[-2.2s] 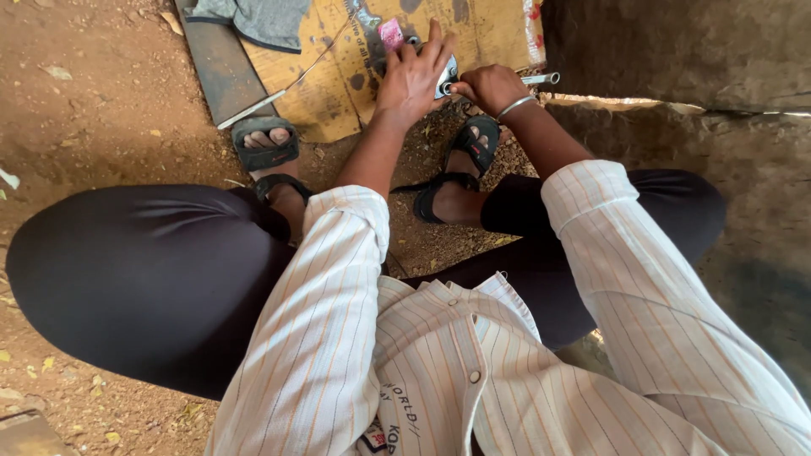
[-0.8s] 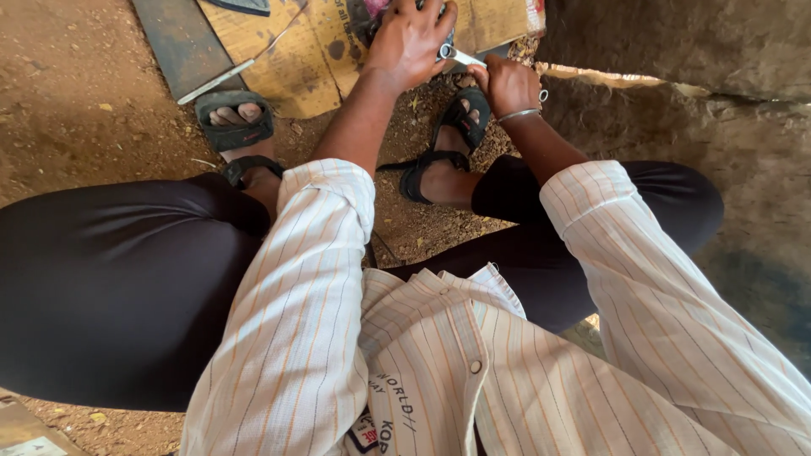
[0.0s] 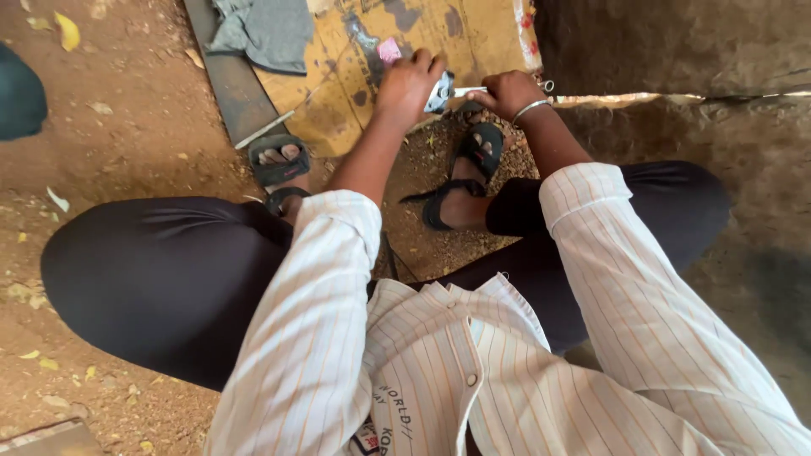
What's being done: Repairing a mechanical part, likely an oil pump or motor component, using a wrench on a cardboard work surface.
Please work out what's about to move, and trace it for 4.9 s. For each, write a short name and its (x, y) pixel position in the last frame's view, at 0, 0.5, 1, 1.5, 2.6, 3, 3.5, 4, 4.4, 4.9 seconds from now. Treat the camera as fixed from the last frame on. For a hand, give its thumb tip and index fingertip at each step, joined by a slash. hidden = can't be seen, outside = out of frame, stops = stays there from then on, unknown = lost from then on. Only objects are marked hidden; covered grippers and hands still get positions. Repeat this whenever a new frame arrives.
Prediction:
silver ring wrench: (499, 89) (492, 87) (498, 89) (443, 125) (496, 65) (493, 70) (490, 71) (491, 81) (485, 95) (483, 103)
left hand: (405, 97)/(434, 52) (430, 105)/(410, 51) (424, 118)/(438, 46) (412, 88)/(432, 53) (438, 113)/(430, 54) (432, 113)/(431, 58) (434, 110)/(429, 60) stops
right hand: (467, 96)/(489, 94) (458, 92)/(492, 98) (460, 99)/(485, 100) (442, 109)/(433, 132) (455, 86)/(480, 80) (454, 103)/(480, 86) (464, 94)/(489, 76) (459, 100)/(489, 85) (454, 105)/(484, 99) (450, 109)/(479, 106)

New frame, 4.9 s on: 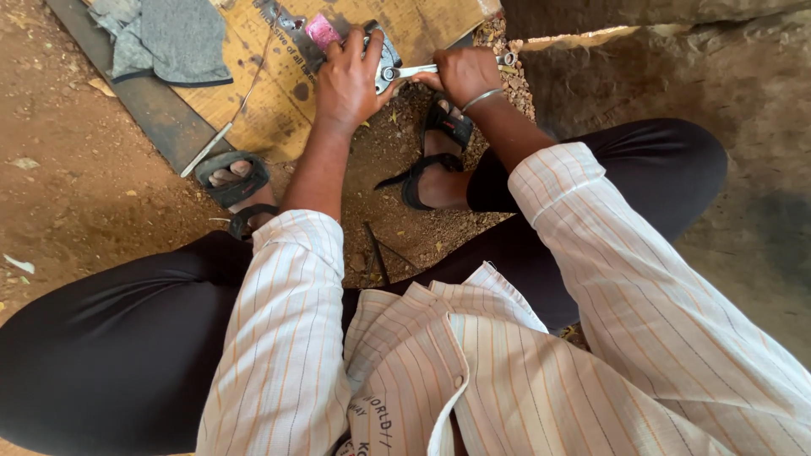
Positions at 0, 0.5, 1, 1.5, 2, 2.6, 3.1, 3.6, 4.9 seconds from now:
silver ring wrench: (449, 67) (447, 56) (440, 61) (442, 55) (437, 78) (437, 70) (444, 35) (427, 94) (414, 0)
left hand: (395, 84)/(371, 30) (384, 93)/(367, 31) (386, 92)/(362, 38) (378, 116)/(369, 37) (379, 86)/(341, 26) (379, 99)/(353, 27) (387, 100)/(371, 29) (388, 72)/(356, 20) (389, 81)/(359, 26)
right hand: (413, 81)/(446, 70) (411, 74)/(445, 63) (404, 74)/(431, 64) (406, 68)/(427, 59) (401, 80)/(425, 79) (401, 73)/(433, 77) (410, 62)/(441, 47) (409, 74)/(424, 97) (386, 61)/(402, 38)

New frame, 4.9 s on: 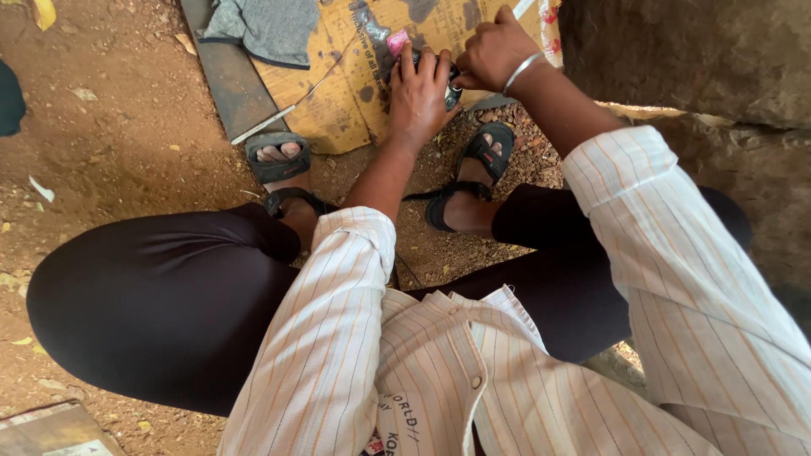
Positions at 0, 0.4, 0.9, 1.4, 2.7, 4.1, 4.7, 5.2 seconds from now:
silver ring wrench: (498, 38) (497, 42) (515, 55) (517, 93) (513, 104) (515, 103) (522, 97) (514, 112)
left hand: (455, 104)/(444, 50) (455, 107)/(444, 49) (454, 109)/(442, 52) (455, 106)/(448, 49) (457, 104)/(447, 48) (440, 96)/(428, 41) (462, 115)/(442, 51) (446, 117)/(460, 53)
right hand: (458, 86)/(478, 69) (464, 91)/(479, 72) (462, 92)/(479, 86) (454, 102)/(478, 96) (465, 96)/(479, 91) (460, 95)/(467, 100) (464, 102)/(478, 110) (461, 100)/(471, 110)

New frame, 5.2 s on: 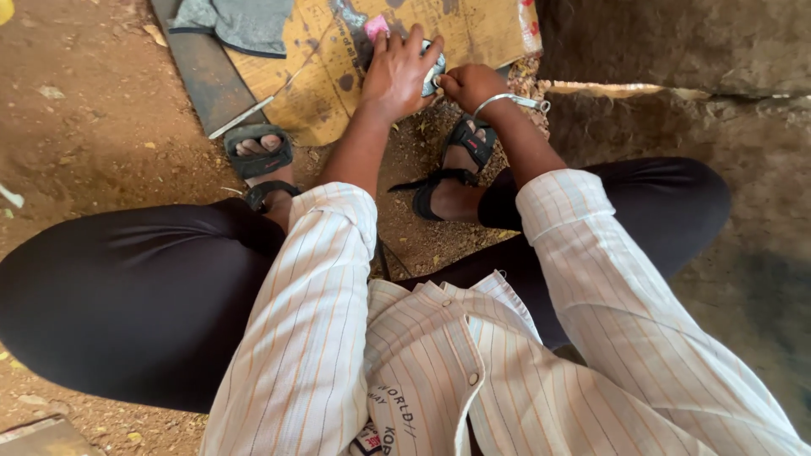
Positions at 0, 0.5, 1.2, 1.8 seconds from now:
silver ring wrench: (492, 94) (490, 90) (497, 78) (506, 68)
left hand: (425, 100)/(436, 33) (428, 92)/(431, 32) (431, 88)/(429, 32) (419, 92)/(420, 27)
right hand: (439, 81)/(449, 93) (431, 88)/(452, 83) (438, 82)/(455, 76) (446, 79)/(462, 82)

